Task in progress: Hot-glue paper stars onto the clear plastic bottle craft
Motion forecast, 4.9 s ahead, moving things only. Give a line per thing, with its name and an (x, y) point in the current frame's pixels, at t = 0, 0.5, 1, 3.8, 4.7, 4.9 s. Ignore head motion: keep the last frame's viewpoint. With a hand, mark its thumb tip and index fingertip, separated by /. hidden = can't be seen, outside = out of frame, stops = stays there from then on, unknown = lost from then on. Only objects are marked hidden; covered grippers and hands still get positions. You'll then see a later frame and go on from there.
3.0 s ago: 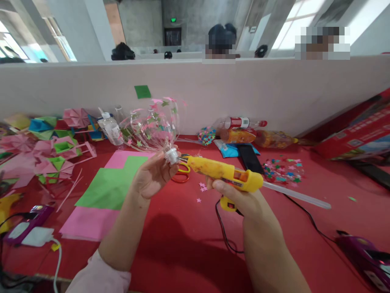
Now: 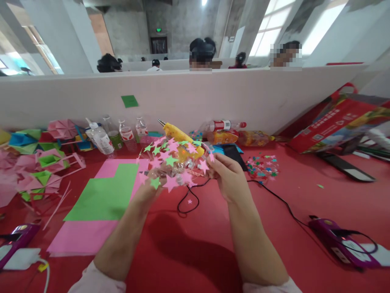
clear plastic bottle craft with pink and green stars: (174, 161) (177, 163) (155, 147) (126, 131) (135, 134) (137, 132)
yellow hot glue gun: (183, 140) (194, 147) (212, 145) (199, 180) (169, 208) (170, 208)
left hand: (171, 179)/(166, 168) (178, 186)/(177, 179) (161, 165)/(159, 157) (143, 157)/(146, 141) (147, 154)/(148, 148) (148, 153)/(154, 146)
right hand: (208, 155)/(208, 167) (193, 163)/(188, 160) (202, 157)/(200, 152) (181, 183)/(181, 183) (182, 209)/(173, 206) (180, 212)/(175, 207)

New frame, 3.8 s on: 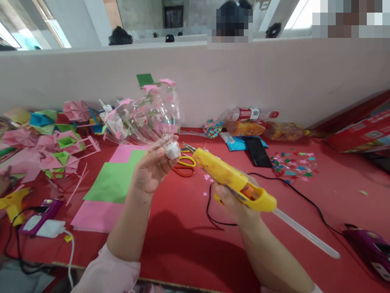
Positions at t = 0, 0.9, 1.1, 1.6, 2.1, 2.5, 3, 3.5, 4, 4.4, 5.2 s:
clear plastic bottle craft with pink and green stars: (147, 116) (156, 120) (158, 118) (183, 131) (180, 136) (170, 134) (174, 136) stops
yellow hot glue gun: (233, 179) (184, 200) (185, 200) (196, 207) stops
left hand: (167, 147)/(169, 129) (168, 143)/(170, 137) (169, 143)/(176, 135) (198, 162)/(201, 149) (193, 165)/(195, 150) (189, 164)/(190, 146) (195, 173)/(195, 157) (197, 177)/(196, 158) (195, 176)/(193, 159) (196, 175)/(195, 158) (196, 178)/(200, 161)
right hand: (210, 181)/(209, 180) (198, 202)/(188, 198) (196, 205)/(191, 199) (205, 174)/(214, 170) (202, 176)/(212, 174) (199, 173)/(207, 169) (205, 181)/(214, 179) (205, 183)/(214, 179) (203, 181)/(210, 175) stops

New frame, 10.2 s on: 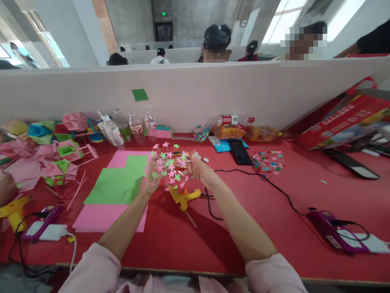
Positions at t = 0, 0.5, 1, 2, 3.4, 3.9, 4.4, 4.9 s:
clear plastic bottle craft with pink and green stars: (171, 167) (177, 174) (184, 161) (185, 136) (181, 138) stops
yellow hot glue gun: (183, 199) (183, 199) (183, 199) (183, 199) (179, 200) (224, 193) (224, 187) (228, 193)
right hand: (189, 155)/(181, 157) (193, 166)/(186, 168) (194, 161)/(192, 160) unknown

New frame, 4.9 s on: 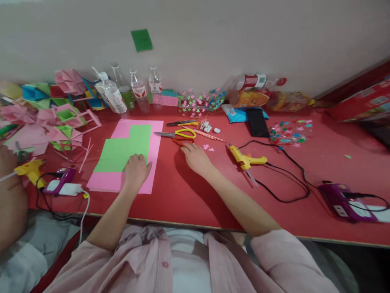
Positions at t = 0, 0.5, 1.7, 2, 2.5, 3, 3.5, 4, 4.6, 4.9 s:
green L-shaped paper sheet: (124, 151) (124, 155) (163, 164) (182, 159) (159, 125) (147, 122) (175, 146) (199, 182) (195, 188) (191, 194)
pink patterned pencil: (207, 135) (207, 135) (192, 144) (214, 143) (240, 130) (214, 158) (234, 149) (243, 154) (200, 158) (204, 154)
left hand: (150, 162)/(142, 160) (147, 163)/(148, 163) (180, 178)/(187, 166) (173, 164)/(170, 152) (144, 144)/(141, 139) (141, 146)/(139, 148) (156, 153)/(156, 149) (169, 161)/(167, 156) (201, 171)/(200, 167) (203, 170)/(201, 174)
right hand: (187, 153)/(180, 149) (203, 136)/(200, 136) (186, 157)/(189, 154) (204, 156)/(204, 150) (221, 141)/(217, 142) (208, 149)/(199, 157) (221, 139)/(212, 145) (218, 153)/(222, 148) (207, 154)/(201, 146) (200, 159)/(196, 149)

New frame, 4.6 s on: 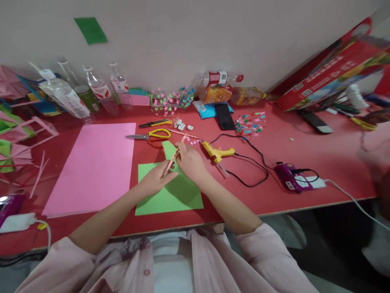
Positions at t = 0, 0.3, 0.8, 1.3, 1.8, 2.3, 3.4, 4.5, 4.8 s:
green L-shaped paper sheet: (172, 189) (167, 197) (157, 189) (157, 189) (157, 189) (157, 189) (157, 189) (156, 184) (165, 188)
pink patterned pencil: (174, 157) (176, 154) (167, 153) (164, 149) (157, 139) (156, 139) (162, 140) (175, 167) (186, 176)
black smartphone: (224, 116) (224, 116) (223, 112) (217, 116) (177, 148) (179, 147) (184, 147) (220, 114) (216, 115)
left hand: (175, 171)/(175, 166) (176, 170)/(176, 174) (170, 165)/(169, 170) (168, 161)/(168, 166) (166, 139)/(176, 138) (165, 136)/(178, 138) (170, 139)/(180, 133) (176, 178)/(183, 176) (185, 187)/(194, 184)
right hand: (181, 152)/(174, 144) (174, 159)/(168, 149) (218, 115)/(228, 111) (210, 116)/(220, 106) (175, 153)/(186, 134) (179, 166)/(181, 157) (179, 165)/(187, 145) (215, 130)/(230, 113) (212, 128)/(226, 114)

